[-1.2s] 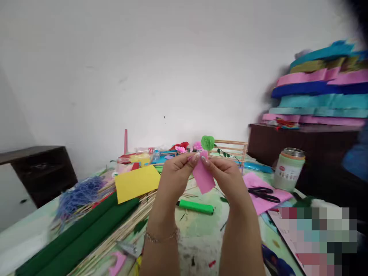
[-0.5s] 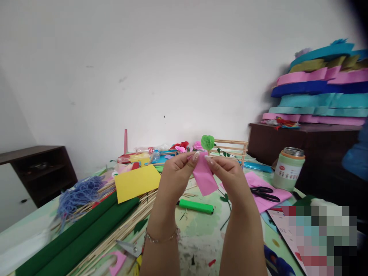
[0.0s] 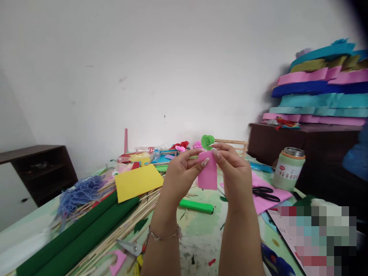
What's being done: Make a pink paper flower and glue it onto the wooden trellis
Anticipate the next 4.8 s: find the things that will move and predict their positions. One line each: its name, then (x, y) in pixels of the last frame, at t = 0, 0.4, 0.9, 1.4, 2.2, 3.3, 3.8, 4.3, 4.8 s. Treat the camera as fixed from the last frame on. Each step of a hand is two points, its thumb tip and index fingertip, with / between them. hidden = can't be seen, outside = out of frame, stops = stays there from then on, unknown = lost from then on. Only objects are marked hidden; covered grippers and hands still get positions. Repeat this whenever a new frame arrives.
small pink paper piece: (208, 170) (207, 171) (207, 169) (199, 160) (196, 151) (209, 159) (210, 163) stops
left hand: (212, 161)/(205, 150) (205, 153)/(204, 155) (203, 154)/(206, 156) (196, 147)/(193, 151) (195, 148)/(192, 149) (210, 160)/(208, 160) (211, 163)/(210, 165) (210, 164)/(210, 161) (217, 169)/(220, 169)
right hand: (213, 153)/(212, 154) (214, 152)/(213, 154) (214, 148)/(213, 153) (212, 161)/(209, 143) (200, 164)/(195, 160) (216, 149)/(214, 148) (214, 151)/(211, 157) (210, 182)/(222, 141) (215, 158)/(222, 166)

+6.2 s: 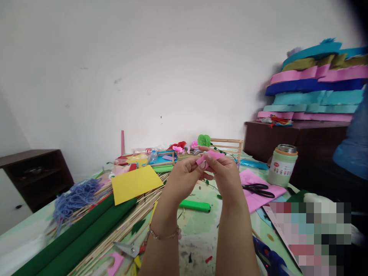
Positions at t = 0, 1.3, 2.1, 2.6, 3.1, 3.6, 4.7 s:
small pink paper piece: (209, 157) (212, 150) (212, 152) (213, 154) (211, 155) (209, 156) (204, 153)
left hand: (215, 161)/(215, 161) (206, 159)/(208, 147) (201, 161)/(212, 154) (205, 165)/(209, 162) (205, 162)/(195, 176) (204, 161)/(202, 162) (212, 165)/(213, 176)
right hand: (205, 153)/(200, 154) (213, 144)/(207, 145) (214, 142)/(204, 142) (206, 145)/(201, 146) (208, 147)/(201, 145) (204, 147)/(199, 147) (207, 150)/(204, 156)

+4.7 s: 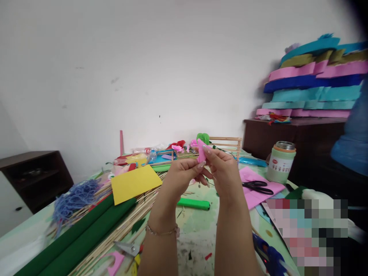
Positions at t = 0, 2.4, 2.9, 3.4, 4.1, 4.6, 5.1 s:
small pink paper piece: (201, 151) (188, 147) (193, 149) (196, 149) (184, 147) (148, 144) (168, 137)
black scissors: (252, 186) (252, 186) (252, 186) (252, 186) (240, 184) (226, 178) hidden
left hand: (210, 163)/(211, 174) (190, 153)/(187, 154) (196, 155)/(191, 154) (197, 156)/(192, 156) (186, 155)/(183, 157) (146, 150)/(153, 150) (163, 156)/(162, 146)
right hand: (204, 148)/(202, 155) (229, 137)/(240, 143) (288, 155)/(291, 160) (263, 187)/(261, 183) (250, 185)/(250, 181) unknown

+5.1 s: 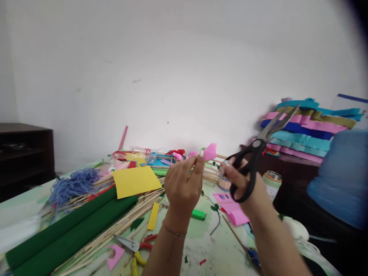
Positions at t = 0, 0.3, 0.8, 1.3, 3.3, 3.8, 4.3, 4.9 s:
small pink paper piece: (210, 152) (221, 160) (194, 147) (201, 151) (144, 140) (164, 144) (209, 160) (217, 182)
black scissors: (256, 150) (286, 185) (235, 166) (211, 179) hidden (252, 211) stops
red and yellow scissors: (136, 247) (136, 247) (136, 247) (136, 247) (136, 247) (153, 248) (171, 249) (220, 216)
left hand: (201, 164)/(206, 157) (206, 172)/(217, 169) (197, 155)/(188, 154) (205, 159)/(198, 156) (148, 150)/(143, 153) (167, 154)/(159, 150) (212, 169)/(207, 165) (219, 188)/(213, 186)
right hand: (224, 163)/(231, 164) (229, 165)/(240, 172) (226, 181)/(213, 179) (212, 197)/(201, 198) unknown

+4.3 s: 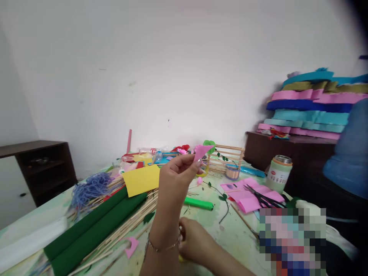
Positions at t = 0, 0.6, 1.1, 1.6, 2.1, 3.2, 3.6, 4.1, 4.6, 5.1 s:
small pink paper piece: (201, 152) (214, 172) (213, 173) (218, 184) (219, 186) (200, 190) (188, 198) (188, 193) (219, 192) (229, 207)
red and yellow scissors: (180, 238) (228, 200) (226, 199) (224, 201) (226, 198) (215, 208) (204, 213) (207, 208) (234, 200) (247, 200)
left hand: (204, 160)/(200, 157) (215, 177)/(211, 176) (215, 180)/(210, 179) (221, 189)/(217, 189) (222, 192)/(218, 192) (197, 194)/(196, 192) (185, 201)/(186, 199) (186, 198)/(187, 196) (215, 194)/(217, 194) (223, 219)/(228, 215)
right hand: (175, 241)/(177, 234) (215, 209)/(209, 199) (223, 227)/(209, 211) (221, 222)/(211, 212) (228, 221)/(211, 212) (211, 223)/(214, 230) (205, 232)/(211, 237) (207, 226)/(215, 229) (223, 213)/(225, 211) unknown

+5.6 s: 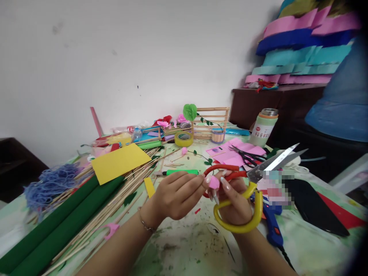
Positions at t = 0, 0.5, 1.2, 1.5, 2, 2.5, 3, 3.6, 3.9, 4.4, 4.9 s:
small pink paper piece: (213, 182) (213, 183) (203, 191) (197, 165) (185, 155) (191, 158) (190, 158) (180, 156) (181, 157) (182, 158) (179, 158)
red and yellow scissors: (252, 178) (250, 180) (239, 182) (235, 174) (199, 191) (202, 186) (201, 185) (198, 187) stops
left hand: (200, 193)/(210, 189) (202, 191)/(212, 185) (209, 188)/(204, 188) (201, 166)/(195, 165) (189, 158)/(182, 156) (193, 160)/(190, 159) (191, 159)/(189, 159) (181, 159)/(177, 156) (183, 158)/(179, 157) (185, 159)/(181, 158) (183, 161)/(179, 160)
right hand: (224, 178)/(223, 178) (216, 178)/(219, 183) (207, 184)/(214, 186) (213, 175)/(213, 179) (188, 197)/(188, 194) (191, 189)/(190, 189) (193, 187)/(193, 191) (192, 193)/(191, 193) (191, 196)/(190, 195) (192, 192)/(193, 195) (190, 191)/(193, 196)

